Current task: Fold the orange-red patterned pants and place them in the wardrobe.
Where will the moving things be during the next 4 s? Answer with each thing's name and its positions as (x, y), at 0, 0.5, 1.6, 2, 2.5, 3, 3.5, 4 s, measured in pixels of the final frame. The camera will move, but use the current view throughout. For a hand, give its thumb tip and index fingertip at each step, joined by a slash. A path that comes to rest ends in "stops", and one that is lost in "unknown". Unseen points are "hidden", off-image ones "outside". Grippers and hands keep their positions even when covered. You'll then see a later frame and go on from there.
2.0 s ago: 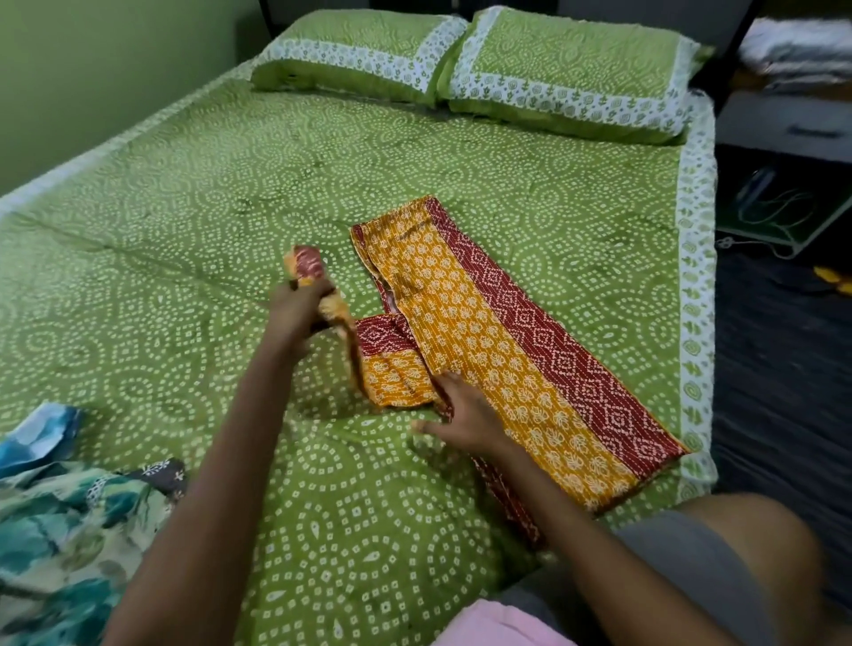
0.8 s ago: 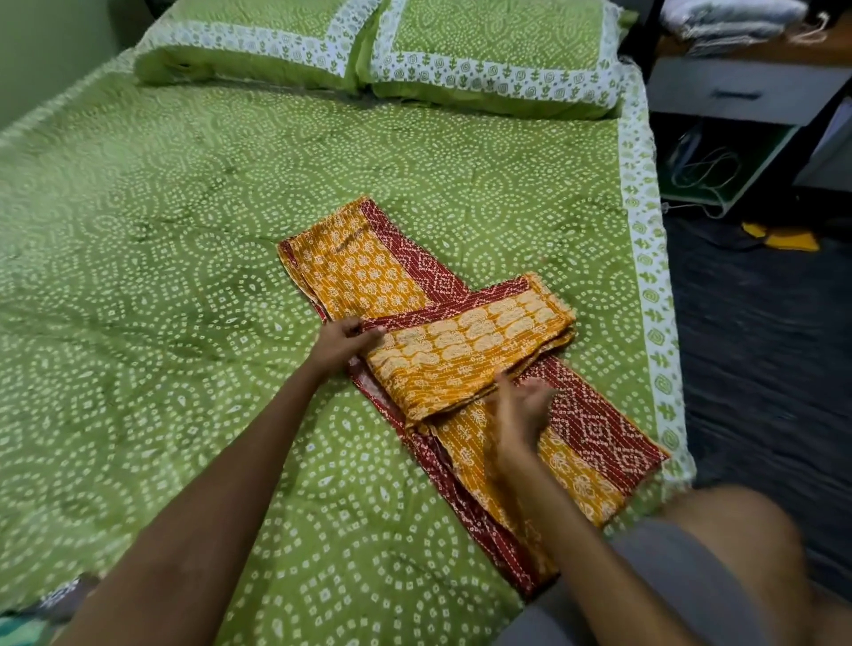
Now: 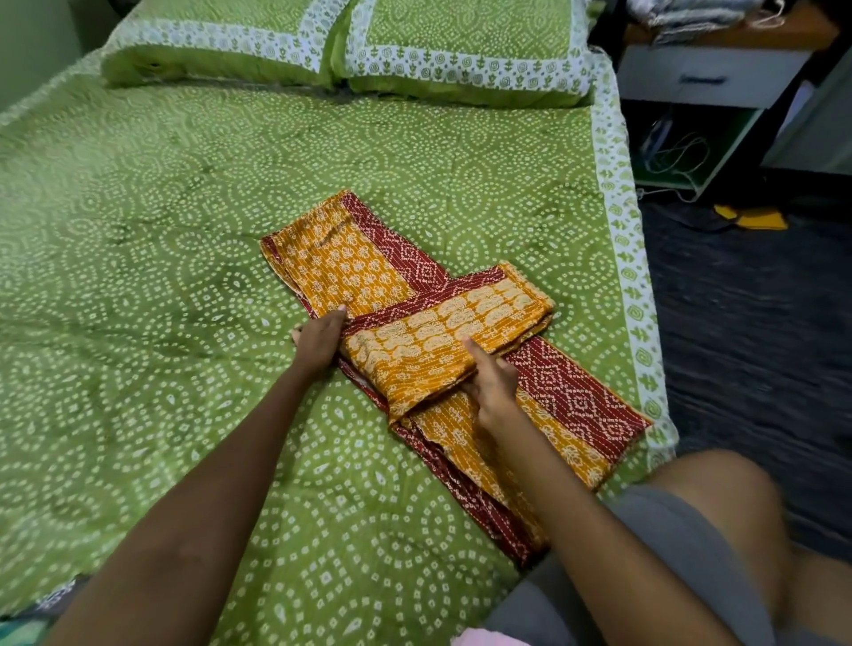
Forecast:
orange-red patterned pants: (439, 349) (437, 347) (445, 347) (434, 362) (446, 366) (443, 362) (438, 351) (450, 362)
left hand: (344, 311)/(348, 335) (363, 329)/(350, 341) (444, 351)/(425, 320) (455, 324)/(440, 294) (459, 293)/(448, 301) (458, 289)/(438, 300) (514, 395)/(512, 355) (491, 507)/(497, 459)
right hand: (461, 344)/(467, 365) (455, 363)/(455, 387) (502, 289)/(510, 271) (477, 343)/(458, 311) (521, 340)/(515, 326) (498, 353)/(491, 333) (557, 415)/(531, 382) (630, 410)/(588, 402)

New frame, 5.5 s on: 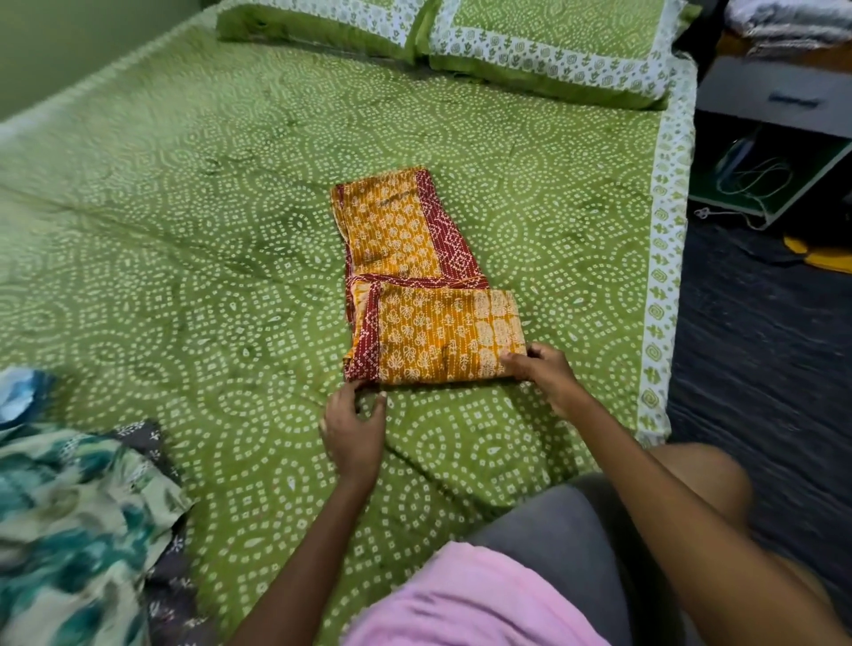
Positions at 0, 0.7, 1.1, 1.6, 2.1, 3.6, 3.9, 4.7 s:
left hand: (381, 395)/(361, 387) (373, 361)/(367, 343) (348, 353)/(352, 357) (358, 343)/(353, 355) (334, 343)/(328, 348) (345, 317)/(380, 299) (348, 336)/(352, 333) (317, 335)/(317, 330)
right hand: (503, 358)/(506, 354) (517, 363)/(515, 354) (529, 345)/(520, 350) (511, 311)/(507, 333) (508, 318)/(515, 326) (479, 330)/(467, 302) (470, 323)/(468, 320) (494, 347)/(488, 345)

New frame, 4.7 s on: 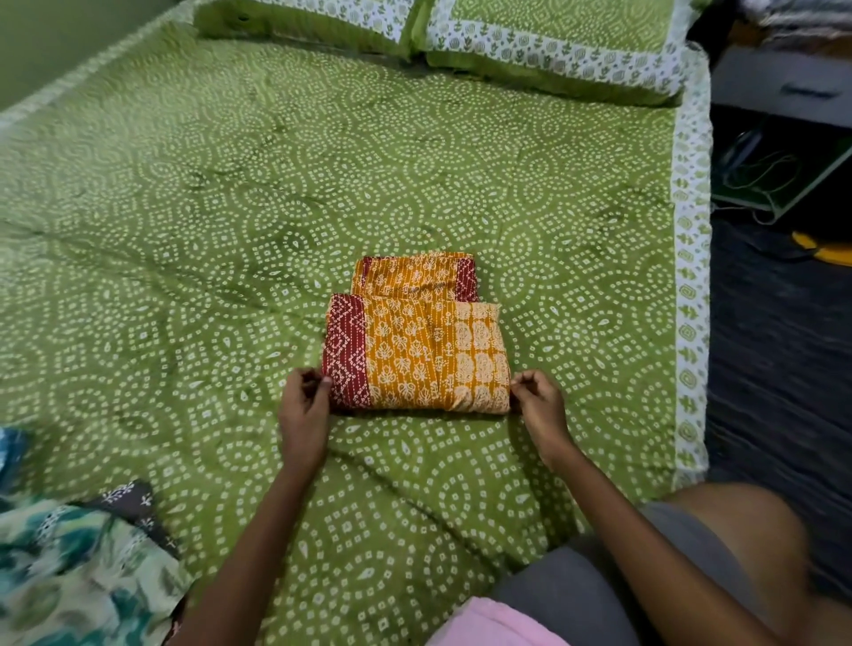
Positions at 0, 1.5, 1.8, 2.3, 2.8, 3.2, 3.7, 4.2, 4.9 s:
orange-red patterned pants: (415, 340) (418, 334) (422, 340) (417, 347) (419, 350) (421, 348) (421, 352) (422, 351) (438, 265)
left hand: (324, 375)/(323, 369) (340, 391)/(335, 380) (343, 409)/(343, 404) (347, 348)/(345, 361) (328, 354)/(334, 378) (338, 296)/(339, 321) (326, 326)/(326, 342) (373, 366)/(363, 379) (357, 223)/(357, 217)
right hand: (517, 379)/(512, 379) (524, 373)/(535, 367) (524, 383)/(537, 381) (494, 342)/(501, 362) (518, 342)/(513, 362) (494, 299)/(499, 315) (507, 311)/(504, 316) (480, 346)/(491, 356) (514, 221)/(509, 230)

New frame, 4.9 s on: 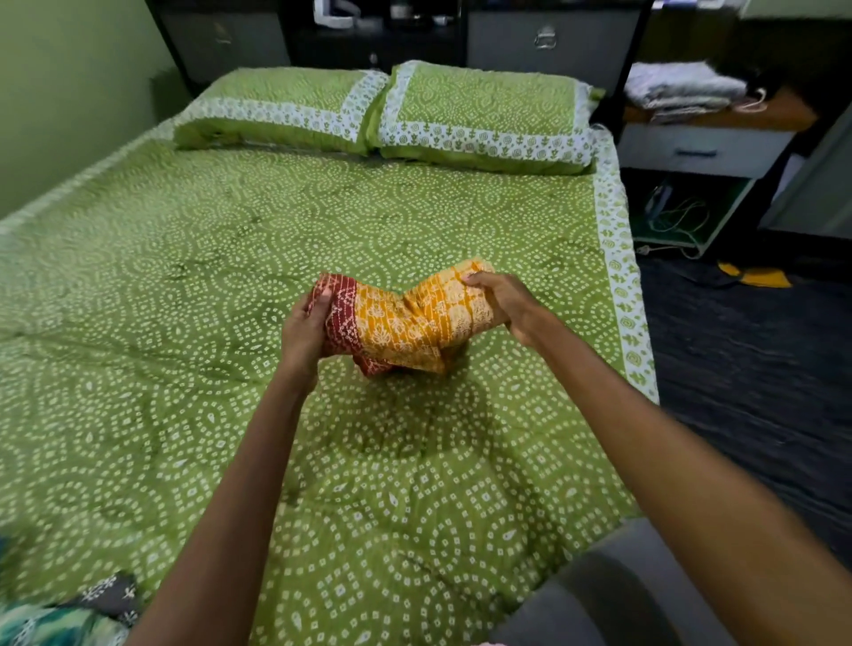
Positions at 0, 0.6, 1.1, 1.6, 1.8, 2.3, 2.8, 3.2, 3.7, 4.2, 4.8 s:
orange-red patterned pants: (403, 322) (419, 278) (454, 300) (400, 270) (399, 272) (423, 395) (420, 387) (404, 397) (411, 443) (415, 446) (407, 447)
left hand: (329, 294)/(329, 289) (252, 198)/(268, 223) (326, 290)/(349, 300) (391, 281)/(423, 276) unknown
right hand: (463, 279)/(459, 286) (497, 185)/(489, 194) (499, 204)/(491, 210) (480, 223)/(466, 235) (495, 263)/(483, 277) (491, 378)/(506, 377) (484, 364)/(497, 339) (478, 374)/(493, 370) (478, 404)/(484, 410) (466, 417)/(497, 388) (466, 400)/(491, 384)

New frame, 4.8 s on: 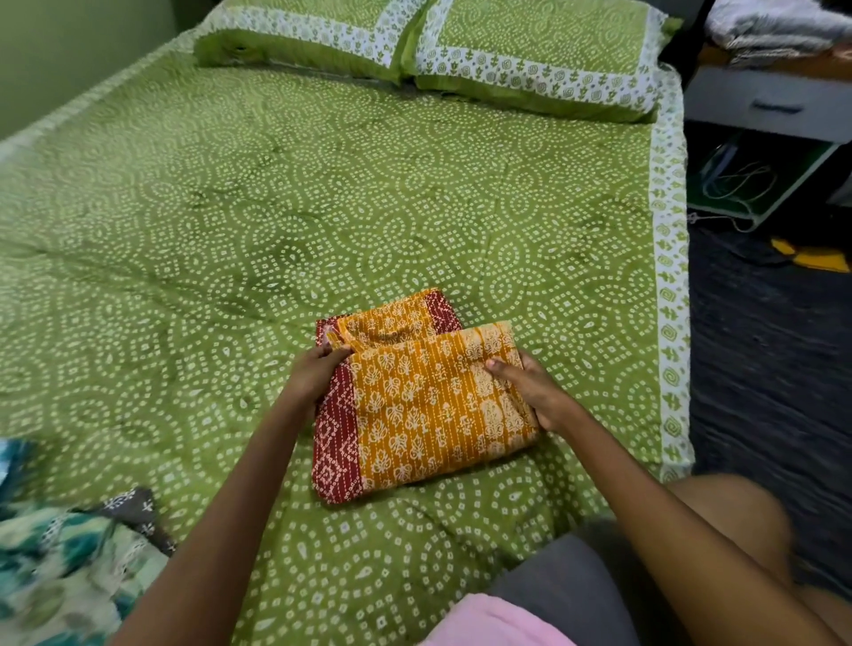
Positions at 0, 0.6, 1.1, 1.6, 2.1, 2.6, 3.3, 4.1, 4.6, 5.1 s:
orange-red patterned pants: (419, 400) (421, 401) (418, 397) (414, 400) (406, 358) (406, 356) (407, 373) (413, 373) (409, 381) (412, 382)
left hand: (348, 347)/(343, 354) (354, 370)/(353, 385) (462, 380)/(458, 353) (417, 382)/(418, 353) (312, 350)/(347, 365) (339, 353)/(317, 367) (314, 359)/(321, 376) (315, 336)/(315, 351) (405, 379)/(392, 343) (420, 345)/(395, 328)
right hand: (486, 359)/(513, 345) (479, 403)/(513, 391) (467, 392)/(490, 378) (505, 449)/(485, 404) (478, 318)/(480, 334) (474, 382)/(488, 395) (512, 379)/(518, 379) (506, 337)/(505, 340) (439, 378)/(451, 343) (470, 414)/(461, 427)

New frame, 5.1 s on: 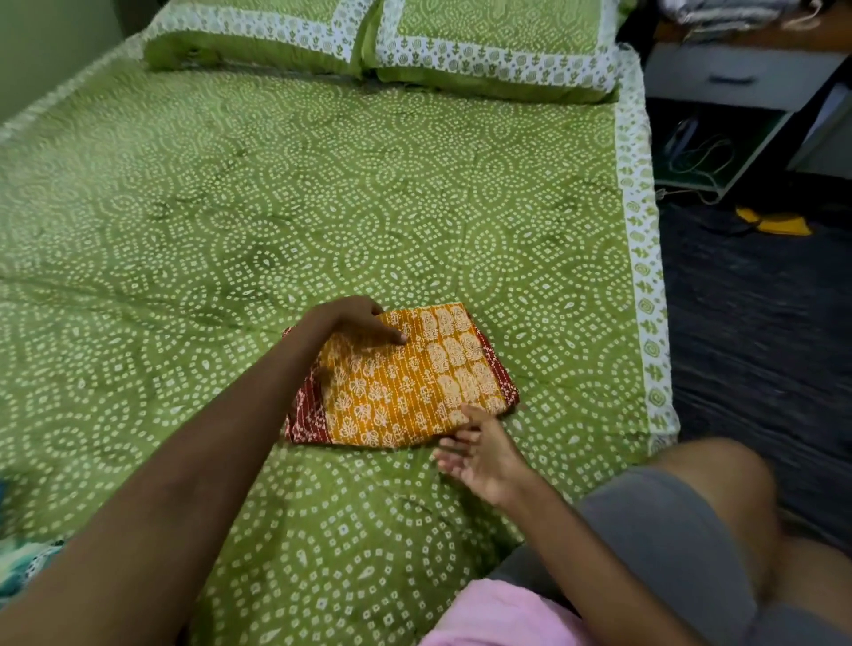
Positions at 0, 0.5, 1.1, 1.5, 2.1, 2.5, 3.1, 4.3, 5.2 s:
orange-red patterned pants: (399, 377) (418, 378) (417, 341) (444, 368) (450, 372) (440, 369) (440, 376) (511, 394) (510, 390)
left hand: (404, 339)/(378, 325) (386, 342)/(400, 350) (382, 337)/(389, 318) (414, 337)/(430, 347) (423, 323)/(404, 290) (471, 391)/(431, 366) (411, 346)/(377, 346) (541, 400)/(564, 401) (382, 387)/(421, 417)
right hand: (460, 403)/(452, 417) (474, 313)/(479, 311) (452, 289)/(436, 300) (481, 334)/(465, 347) (516, 337)/(503, 333) (418, 329)/(418, 297) (463, 344)/(487, 313) (531, 387)/(525, 391) (613, 376)/(617, 384)

